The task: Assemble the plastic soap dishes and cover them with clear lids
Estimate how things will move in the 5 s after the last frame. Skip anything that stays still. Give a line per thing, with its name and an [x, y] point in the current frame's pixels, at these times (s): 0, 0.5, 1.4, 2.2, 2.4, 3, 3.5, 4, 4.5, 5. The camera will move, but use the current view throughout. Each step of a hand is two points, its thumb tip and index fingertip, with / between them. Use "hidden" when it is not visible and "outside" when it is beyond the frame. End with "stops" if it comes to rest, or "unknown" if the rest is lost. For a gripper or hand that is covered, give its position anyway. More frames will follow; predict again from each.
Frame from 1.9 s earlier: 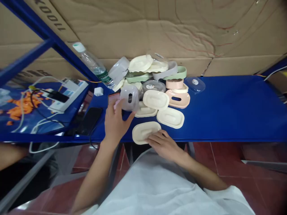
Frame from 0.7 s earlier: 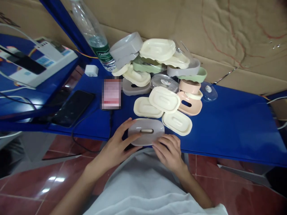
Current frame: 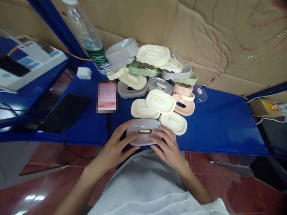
gray slotted soap dish: [144, 131] [145, 133] [146, 133] [147, 133] [147, 132] [145, 133] [165, 139] [214, 118] stops
clear lid with sticker: [160, 86] [160, 86] [160, 86] [159, 92] [154, 101] [145, 131] [166, 136] [215, 116] [218, 116] [218, 116]
cream soap dish base: [173, 123] [173, 123] [173, 123] [173, 123] [173, 123] [173, 123] [173, 123] [174, 123] [159, 133] [159, 142]
pink slotted soap dish: [183, 106] [183, 106] [183, 106] [183, 106] [183, 106] [183, 106] [183, 106] [183, 106] [183, 116] [165, 130]
left hand: [136, 144]/[139, 135] [136, 144]/[138, 135] [137, 144]/[142, 136] [138, 144]/[141, 135] [139, 144]/[136, 125] [139, 143]/[135, 123] [144, 150]/[145, 129] [163, 140]/[167, 130] [148, 144]/[155, 145] [150, 143]/[157, 134]
right hand: [152, 146]/[150, 139] [152, 147]/[151, 139] [153, 148]/[149, 137] [156, 103]/[159, 88] [158, 120]/[156, 101] [151, 145]/[146, 131] [171, 151]/[175, 140] [208, 124]/[222, 115] [187, 127]/[184, 121] [171, 143]/[167, 138]

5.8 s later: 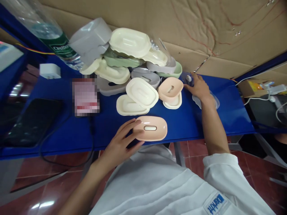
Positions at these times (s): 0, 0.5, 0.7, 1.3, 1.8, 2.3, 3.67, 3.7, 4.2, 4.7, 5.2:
pink slotted soap dish: [150, 128] [150, 127] [149, 127] [147, 129] [149, 131] [162, 133] [193, 103] stops
clear lid with sticker: [188, 79] [187, 83] [199, 80] [148, 127] [149, 130] [162, 133] [195, 101] stops
cream soap dish base: [131, 106] [131, 106] [131, 106] [131, 106] [131, 106] [131, 106] [136, 128] [137, 128] [144, 130] [133, 134] hidden
gray slotted soap dish: [146, 77] [146, 77] [146, 77] [146, 77] [146, 77] [146, 77] [144, 78] [144, 78] [147, 80] [143, 124] [139, 131]
left hand: [140, 139]/[144, 134] [140, 139]/[143, 134] [140, 140]/[143, 134] [141, 141]/[133, 117] [143, 142]/[139, 119] [139, 141]/[140, 124] [125, 140]/[130, 137] [126, 139]/[131, 136] [133, 140]/[135, 139] [131, 140]/[125, 130] [129, 144]/[133, 132]
right hand: [182, 86]/[190, 73] [180, 90]/[187, 82] [193, 85]/[205, 74] [153, 142]/[148, 127] [152, 147]/[148, 130] [165, 145]/[163, 131] [147, 89]/[147, 83] [148, 88]/[148, 83] [151, 83]/[150, 79] [153, 142]/[149, 136] [146, 149]/[142, 139]

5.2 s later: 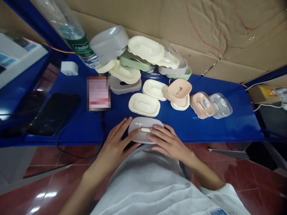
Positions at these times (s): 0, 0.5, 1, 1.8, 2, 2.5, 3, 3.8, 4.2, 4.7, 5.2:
gray slotted soap dish: [146, 130] [149, 131] [149, 132] [146, 132] [148, 132] [148, 134] [149, 133] [148, 133] [148, 132] [149, 132] [153, 135]
clear lid with sticker: [172, 53] [172, 53] [172, 53] [146, 129] [148, 129] [148, 131] [149, 131] [148, 130] [148, 130] [149, 130] [154, 132]
left hand: [136, 141]/[141, 130] [139, 140]/[141, 131] [140, 141]/[143, 131] [143, 143]/[133, 114] [142, 141]/[138, 116] [142, 143]/[139, 119] [142, 142]/[139, 119] [140, 142]/[142, 121] stops
right hand: [152, 147]/[148, 138] [179, 73]/[185, 47] [174, 70]/[172, 50] [151, 148]/[146, 131] [152, 146]/[147, 130] [153, 147]/[147, 130] [151, 146]/[146, 131] [148, 145]/[145, 129] [147, 143]/[145, 127] [149, 147]/[148, 131] [155, 146]/[153, 131]

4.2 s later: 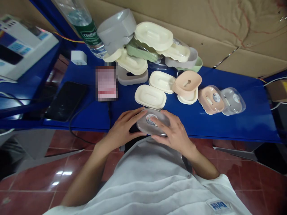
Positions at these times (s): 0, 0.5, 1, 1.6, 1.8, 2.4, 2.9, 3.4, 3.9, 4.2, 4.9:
gray slotted soap dish: [153, 123] [154, 123] [159, 126] [219, 123] [224, 114] [230, 95] stops
clear lid with sticker: [153, 121] [155, 121] [159, 124] [220, 121] [225, 113] [230, 96] stops
cream soap dish base: [151, 97] [151, 97] [151, 97] [151, 97] [152, 102] [152, 108] [152, 107] [154, 111] [154, 117] hidden hidden
pink slotted soap dish: [187, 83] [187, 83] [187, 83] [187, 83] [187, 83] [187, 84] [192, 84] [192, 83] [155, 106] [154, 108] [152, 105]
left hand: [146, 133]/[147, 111] [147, 132]/[148, 113] [147, 132]/[148, 112] [145, 116]/[150, 104] [144, 117]/[150, 110] [141, 117]/[147, 112] [142, 116]/[147, 111] [144, 118]/[149, 109] [144, 117]/[148, 103] [144, 117]/[149, 108] [144, 115]/[148, 108]
right hand: [152, 134]/[150, 119] [154, 138]/[153, 122] [159, 138]/[158, 123] [209, 131]/[224, 120] [215, 122]/[231, 112] [180, 97]/[182, 83] [197, 91]/[191, 90] [191, 93]/[191, 86] [165, 120]/[160, 115] [162, 121]/[158, 115] [160, 117]/[155, 112]

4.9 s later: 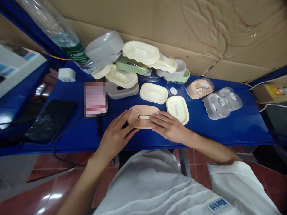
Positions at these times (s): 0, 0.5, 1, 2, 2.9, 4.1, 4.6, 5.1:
pink slotted soap dish: [144, 117] [145, 117] [145, 117] [146, 119] [147, 120] [147, 120] [147, 122] [160, 131]
clear lid with sticker: [177, 90] [176, 90] [188, 88] [147, 117] [146, 117] [146, 117] [146, 119] [160, 128]
left hand: [136, 129]/[139, 121] [135, 129]/[141, 120] [135, 129]/[141, 120] [137, 132]/[137, 114] [138, 131]/[135, 116] [138, 130]/[135, 116] [138, 132]/[135, 118] [142, 139]/[142, 121]
right hand: [153, 129]/[147, 125] [186, 102]/[176, 100] [197, 93]/[196, 90] [155, 132]/[156, 103] [154, 133]/[154, 104] [156, 131]/[153, 103] [154, 136]/[149, 107] [163, 145]/[165, 119]

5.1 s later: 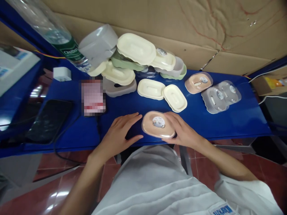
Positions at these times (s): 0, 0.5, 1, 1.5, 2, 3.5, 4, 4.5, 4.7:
pink slotted soap dish: [158, 126] [215, 129] [224, 122] [221, 122] stops
clear lid with sticker: [159, 123] [218, 128] [228, 120] [222, 121] stops
cream soap dish base: [151, 89] [152, 89] [147, 105] [140, 114] [137, 115] [141, 128] [143, 130] hidden hidden
cream soap dish base: [175, 98] [175, 98] [175, 98] [175, 98] [175, 98] [159, 100] [153, 96] stops
gray slotted soap dish: [173, 67] [173, 67] [173, 67] [171, 68] [175, 70] [133, 117] [139, 120] [140, 120] [142, 121]
left hand: [141, 135]/[141, 118] [148, 110]/[151, 96] [141, 121]/[146, 113] [138, 126]/[142, 124] [136, 129]/[140, 125] [124, 133]/[128, 124] [129, 134]/[134, 125] [135, 134]/[135, 125] [138, 132]/[136, 126]
right hand: [163, 140]/[163, 114] [208, 139]/[225, 123] [206, 120]/[212, 100] [170, 76]/[174, 61] [178, 75]/[177, 67] [165, 110]/[160, 103] [157, 118]/[152, 106] [152, 131]/[144, 117] [169, 102]/[168, 87]

